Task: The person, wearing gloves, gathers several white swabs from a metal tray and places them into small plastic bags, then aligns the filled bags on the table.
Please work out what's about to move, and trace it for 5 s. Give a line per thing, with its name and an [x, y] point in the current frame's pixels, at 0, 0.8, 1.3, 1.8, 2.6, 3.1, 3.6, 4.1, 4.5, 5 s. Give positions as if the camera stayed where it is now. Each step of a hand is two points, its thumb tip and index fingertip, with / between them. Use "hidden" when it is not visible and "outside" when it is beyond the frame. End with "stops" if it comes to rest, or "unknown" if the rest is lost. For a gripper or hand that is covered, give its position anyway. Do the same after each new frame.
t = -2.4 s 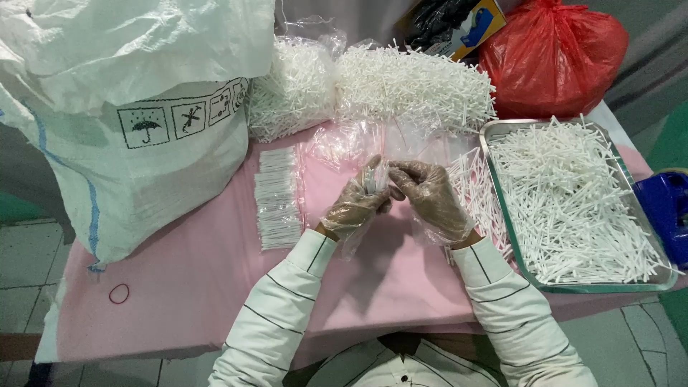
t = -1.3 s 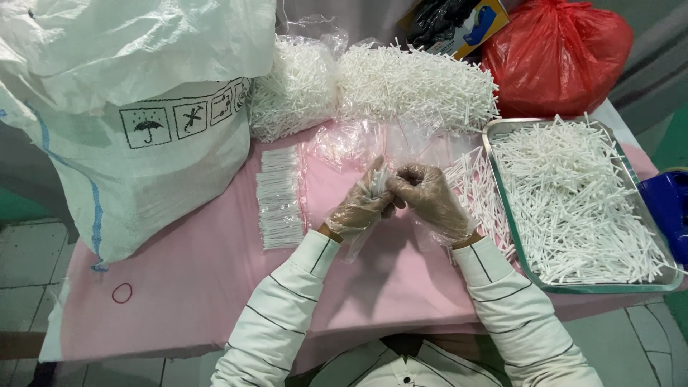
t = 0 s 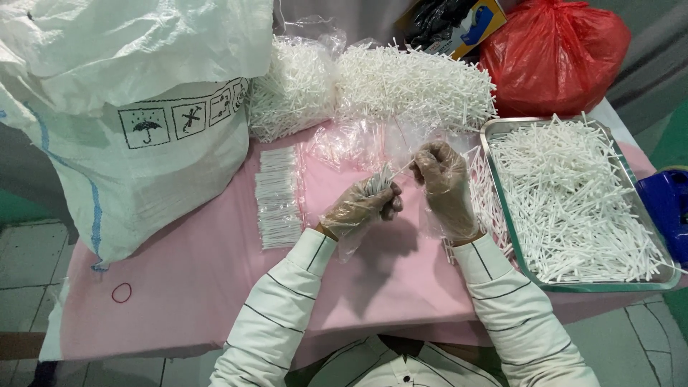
bunch of white cotton swabs: [376, 183] [357, 173] [368, 183] [376, 203] [368, 179] [372, 179] [392, 195] [390, 201] [389, 201] [382, 185]
left hand: [398, 186]/[397, 186] [370, 159]/[372, 154] [379, 178]/[387, 178] [343, 185]/[374, 185] [383, 187]/[382, 179] [445, 147]/[454, 143] [406, 171]/[409, 165] [396, 206]/[387, 215] [392, 204]/[389, 211] [383, 236]/[387, 242]
right hand: [416, 155]/[416, 158] [361, 193]/[378, 174] [373, 206]/[389, 143] [382, 196]/[369, 162] [393, 210]/[378, 176] [370, 207]/[383, 162] [362, 197]/[372, 191] [376, 191]/[379, 192] [377, 187]/[383, 182] [392, 170]/[382, 171]

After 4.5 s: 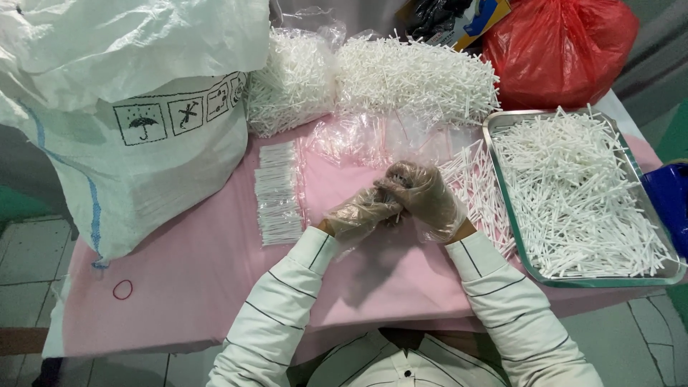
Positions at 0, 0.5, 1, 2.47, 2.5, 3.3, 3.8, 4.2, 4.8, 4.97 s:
bunch of white cotton swabs: [389, 195] [382, 179] [375, 176] [339, 155] [340, 157] [334, 202] [348, 164] [357, 169] [374, 180] [369, 179]
left hand: [392, 198]/[389, 205] [383, 230]/[387, 236] [321, 192]/[314, 203] [334, 174]/[352, 165] [340, 176]/[352, 167] [360, 219]/[347, 200] [312, 211]/[332, 187] [368, 183]/[332, 178] [370, 183]/[356, 176] [372, 185]/[363, 181]
right hand: [377, 181]/[382, 176] [391, 164]/[381, 165] [366, 180]/[370, 180] [376, 186]/[383, 190] [380, 189]/[387, 191] [398, 221]/[403, 224] [415, 215]/[409, 199] [416, 224]/[413, 219] [373, 183]/[371, 181] [369, 181]/[369, 184]

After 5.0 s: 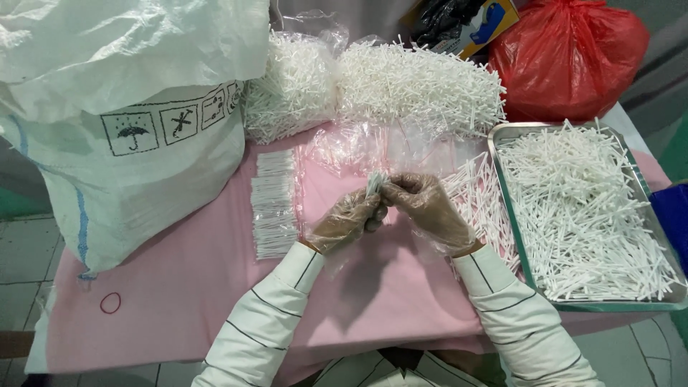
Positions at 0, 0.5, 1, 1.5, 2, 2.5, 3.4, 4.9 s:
bunch of white cotton swabs: [375, 186] [371, 183] [374, 184] [355, 173] [353, 172] [355, 172] [359, 176] [376, 181]
left hand: [377, 190]/[368, 186] [386, 194]/[386, 199] [384, 190]/[385, 195] [363, 181]/[368, 181] [364, 183]/[367, 185] [367, 178]/[375, 183] [367, 189]/[374, 192] [383, 191]/[384, 191]
right hand: [378, 190]/[377, 193] [389, 177]/[393, 192] [383, 178]/[385, 189] [392, 190]/[393, 199] [398, 192]/[401, 190] [392, 189]/[390, 194] [394, 190]/[396, 195] [380, 185]/[384, 182]

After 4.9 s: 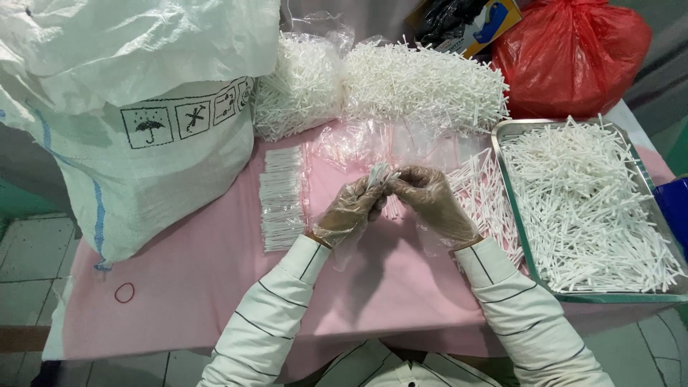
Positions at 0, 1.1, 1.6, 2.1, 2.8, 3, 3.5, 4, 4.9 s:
bunch of white cotton swabs: [377, 178] [366, 172] [365, 175] [367, 174] [375, 175] [364, 173] [371, 175] [361, 171] [371, 174]
left hand: [385, 189]/[386, 189] [378, 178]/[379, 179] [366, 187]/[366, 186] [381, 184]/[379, 181] [392, 186]/[388, 186] [374, 178]/[379, 183] [381, 185]/[386, 189] [370, 176]/[377, 179] [364, 187]/[370, 189]
right hand: [381, 180]/[384, 178] [374, 185]/[379, 191] [372, 188]/[376, 198] [369, 182]/[379, 190] [383, 173]/[386, 184] [395, 166]/[397, 178] [391, 165]/[397, 175] [397, 169]/[398, 180] [385, 173]/[390, 184]

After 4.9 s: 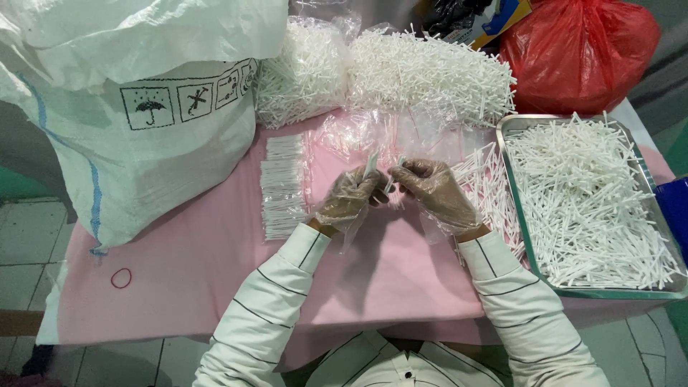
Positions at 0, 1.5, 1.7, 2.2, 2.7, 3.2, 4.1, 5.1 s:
left hand: [363, 180]/[369, 182] [377, 178]/[370, 183] [373, 187]/[372, 195] [372, 189]/[372, 193] [366, 189]/[371, 190] [351, 182]/[371, 179] [375, 172]/[384, 187] [391, 170]/[395, 178]
right hand: [389, 166]/[394, 177] [387, 167]/[392, 174] [392, 167]/[395, 174] [380, 181]/[388, 193] [373, 188]/[383, 202] [376, 192]/[378, 194] [382, 172]/[383, 191] [396, 162]/[385, 146]

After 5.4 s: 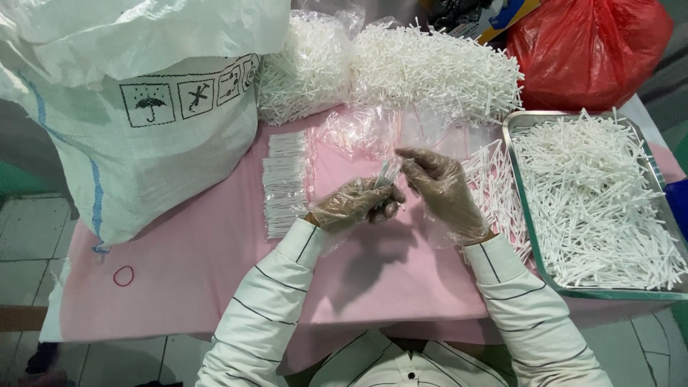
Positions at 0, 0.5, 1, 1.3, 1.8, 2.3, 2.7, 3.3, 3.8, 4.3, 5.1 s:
bunch of white cotton swabs: [384, 175] [388, 175] [390, 173] [387, 173] [393, 180] [396, 180] [399, 178] [391, 177] stops
left hand: [402, 168]/[406, 177] [387, 182]/[392, 192] [382, 191]/[386, 200] [400, 167]/[404, 176] [402, 166]/[405, 173] [399, 171]/[401, 178] [395, 182]/[398, 189] [379, 191]/[382, 198] [390, 188]/[391, 190] [392, 192]/[397, 203] [389, 181]/[391, 193]
right hand: [403, 165]/[396, 147] [392, 171]/[394, 183] [388, 177]/[390, 189] [398, 172]/[402, 187] [387, 184]/[390, 191] [391, 184]/[393, 189] [389, 178]/[396, 190] [398, 173]/[406, 186] [398, 172]/[401, 174] [408, 165]/[409, 170] [385, 179]/[387, 184]

